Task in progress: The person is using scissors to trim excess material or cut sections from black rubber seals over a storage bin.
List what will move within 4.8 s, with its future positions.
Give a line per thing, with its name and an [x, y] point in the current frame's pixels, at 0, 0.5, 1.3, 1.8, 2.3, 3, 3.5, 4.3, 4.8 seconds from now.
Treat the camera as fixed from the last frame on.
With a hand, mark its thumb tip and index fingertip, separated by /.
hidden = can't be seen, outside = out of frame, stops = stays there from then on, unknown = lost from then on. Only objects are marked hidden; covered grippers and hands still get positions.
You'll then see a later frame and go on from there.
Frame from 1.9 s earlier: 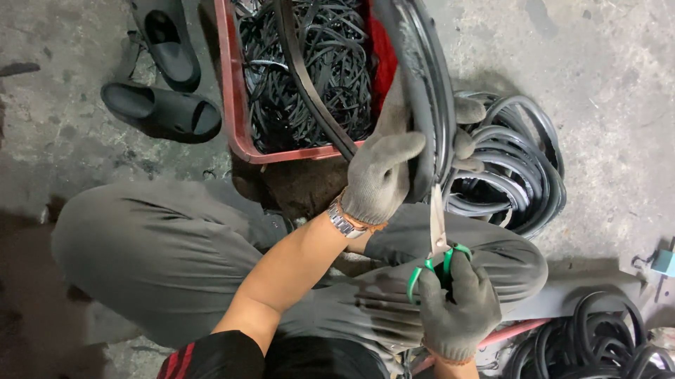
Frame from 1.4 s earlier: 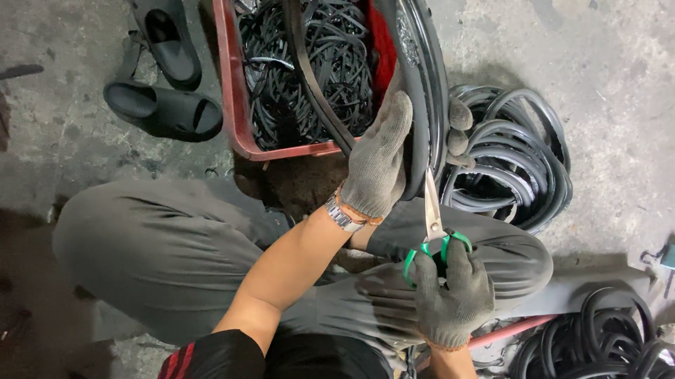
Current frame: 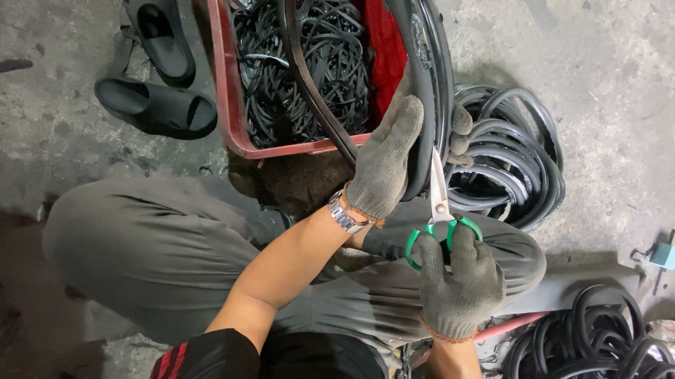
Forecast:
green-handled scissors: [441, 211] [448, 206] [456, 197] [461, 187] [481, 128] [471, 195] [432, 243] [417, 199] [441, 242]
black rubber seal loop: [433, 89] [440, 88] [441, 89] [440, 91] [441, 93] [416, 96] [433, 117] [433, 96] [449, 100]
left hand: [414, 107]/[426, 64] [421, 113]/[432, 69] [425, 126]/[432, 90] [427, 135]/[436, 101] [422, 142]/[456, 118] [396, 133]/[422, 102] [384, 128]/[427, 83] [414, 97]/[451, 71] [430, 129]/[433, 73]
right hand: [423, 235]/[458, 222] [429, 234]/[464, 223] [437, 227]/[475, 216] [444, 220]/[482, 201] [474, 153]/[485, 142] [421, 219]/[447, 197] [390, 263]/[408, 235] [407, 219]/[417, 204] [426, 264]/[446, 252]

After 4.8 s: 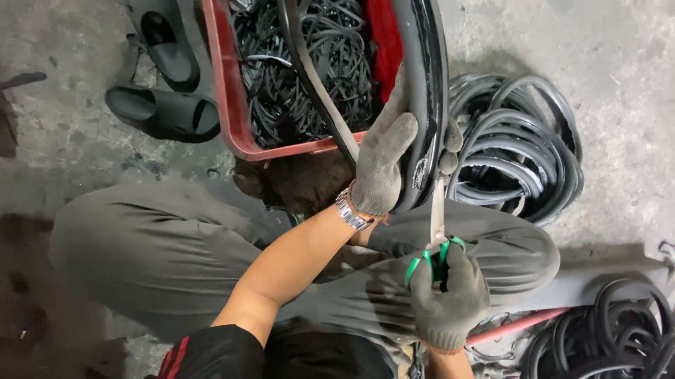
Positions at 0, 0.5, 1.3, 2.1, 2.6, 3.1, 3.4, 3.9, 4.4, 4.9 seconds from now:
green-handled scissors: [437, 238] [422, 235] [430, 267] [425, 234] [422, 235] [423, 232] [423, 230] [426, 225] [429, 229] [488, 213]
black rubber seal loop: [427, 89] [418, 101] [392, 98] [414, 101] [413, 101] [415, 101] [415, 101] [418, 100] [421, 102] [426, 100]
left hand: [405, 120]/[411, 62] [402, 110]/[405, 55] [368, 92]/[397, 64] [376, 111]/[392, 76] [392, 108]/[403, 69] [396, 113]/[407, 70] [395, 113]/[402, 67] [400, 115]/[405, 65] [403, 118]/[405, 67] [408, 122]/[410, 68]
right hand: [421, 260]/[442, 248] [415, 260]/[435, 245] [419, 286]/[429, 271] [407, 259]/[440, 246] [403, 259]/[434, 251] [403, 256]/[433, 250] [402, 254]/[435, 248] [407, 250]/[436, 244] [412, 251]/[446, 240] [471, 230]/[473, 214]

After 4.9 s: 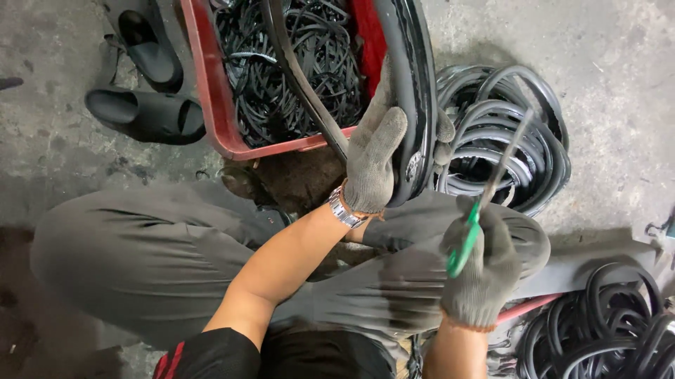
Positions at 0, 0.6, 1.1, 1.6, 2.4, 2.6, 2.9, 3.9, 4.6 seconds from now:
green-handled scissors: [482, 203] [444, 153] [567, 7] [447, 223] [422, 207] [423, 205] [425, 204] [475, 222] [440, 233]
black rubber seal loop: [416, 89] [423, 86] [442, 85] [422, 82] [417, 87] [417, 87] [417, 88] [426, 86] [430, 88]
left hand: [397, 112]/[397, 57] [409, 126]/[405, 75] [422, 136]/[430, 77] [404, 114]/[417, 68] [397, 109]/[411, 65] [399, 107]/[413, 66] [397, 105]/[412, 68] [411, 120]/[422, 72] [421, 147]/[427, 88]
right hand: [466, 221]/[467, 205] [423, 163]/[451, 177] [559, 27]/[565, 32] [432, 234]/[454, 231] [403, 230]/[435, 224] [402, 235]/[419, 229] [407, 228]/[442, 219] [453, 243]/[477, 223] [429, 260]/[455, 245]

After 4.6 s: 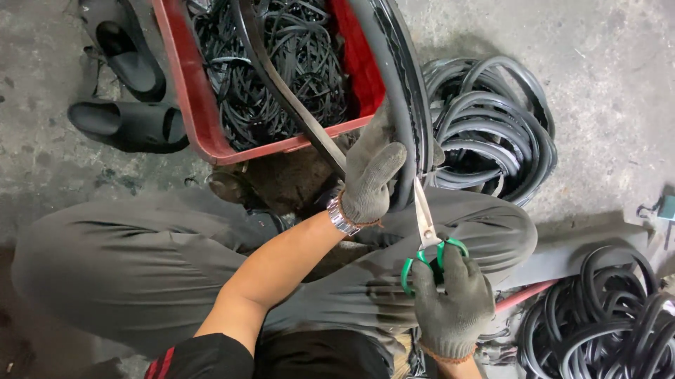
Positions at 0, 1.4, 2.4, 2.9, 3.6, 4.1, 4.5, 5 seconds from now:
green-handled scissors: [428, 235] [431, 218] [457, 177] [404, 209] [431, 235] [405, 227] [410, 222] [447, 229]
black rubber seal loop: [407, 93] [409, 94] [411, 96] [399, 100] [357, 97] [370, 95] [374, 99] [390, 98]
left hand: [400, 151]/[406, 92] [402, 150]/[401, 95] [404, 159]/[416, 101] [368, 94]/[400, 64] [319, 82]/[341, 46] [344, 105]/[360, 76] [349, 105]/[365, 81] [365, 108]/[375, 68]
right hand: [418, 263]/[443, 246] [415, 245]/[448, 228] [435, 206]/[441, 189] [390, 225]/[401, 205] [425, 258]/[437, 236] [390, 254]/[423, 230] [400, 248]/[428, 232] [433, 249]/[454, 230]

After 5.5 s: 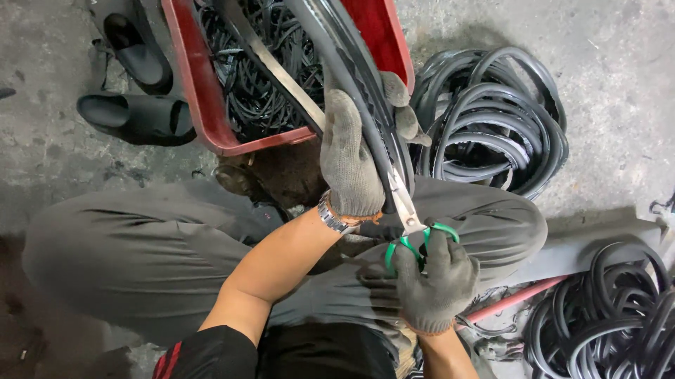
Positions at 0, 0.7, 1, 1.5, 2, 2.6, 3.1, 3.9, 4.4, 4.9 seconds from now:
green-handled scissors: [410, 222] [429, 233] [429, 233] [431, 232] [428, 233] [426, 225] [428, 219] [428, 214] [426, 211] [425, 204]
black rubber seal loop: [365, 93] [377, 90] [381, 91] [386, 93] [388, 93] [385, 93] [389, 93] stops
left hand: [341, 107]/[359, 82] [352, 105]/[372, 79] [362, 112]/[380, 74] [364, 113]/[381, 84] [368, 113]/[384, 74] [367, 111]/[380, 84] [375, 111]/[381, 73] [381, 116]/[384, 76] stops
right hand: [404, 246]/[431, 228] [423, 258]/[450, 234] [422, 262]/[450, 242] [424, 260]/[453, 239] [422, 260]/[450, 239] [418, 250]/[447, 230] [418, 247]/[448, 228] [418, 241]/[449, 223] [414, 239]/[445, 218] [417, 232]/[443, 216]

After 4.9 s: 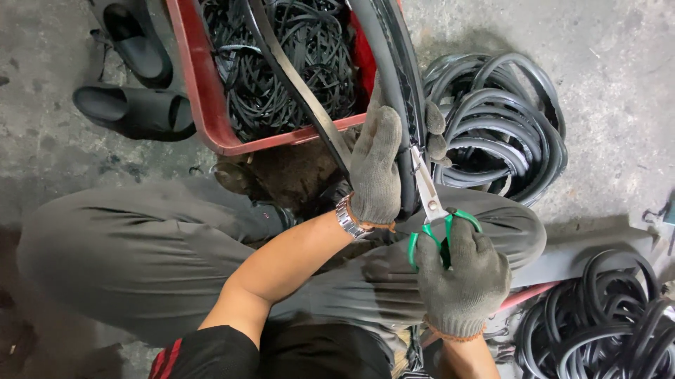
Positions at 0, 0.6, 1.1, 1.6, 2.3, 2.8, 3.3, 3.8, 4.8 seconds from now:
green-handled scissors: [432, 206] [429, 207] [435, 201] [444, 210] [441, 205] [446, 196] [449, 186] [451, 177] [453, 82]
black rubber seal loop: [403, 95] [408, 94] [408, 94] [416, 94] [415, 91] [420, 94] stops
left hand: [391, 117]/[394, 72] [395, 122]/[400, 77] [394, 122]/[401, 76] [403, 127]/[406, 82] [402, 132]/[411, 86] [410, 136]/[420, 91] [415, 140]/[414, 95] [416, 141]/[416, 100] [407, 151]/[441, 126]
right hand: [423, 235]/[450, 219] [418, 235]/[448, 217] [426, 230]/[453, 209] [433, 237]/[464, 216] [432, 234]/[462, 214] [439, 226]/[468, 206] [440, 218]/[469, 198] [442, 209]/[470, 191] [466, 80]/[458, 76]

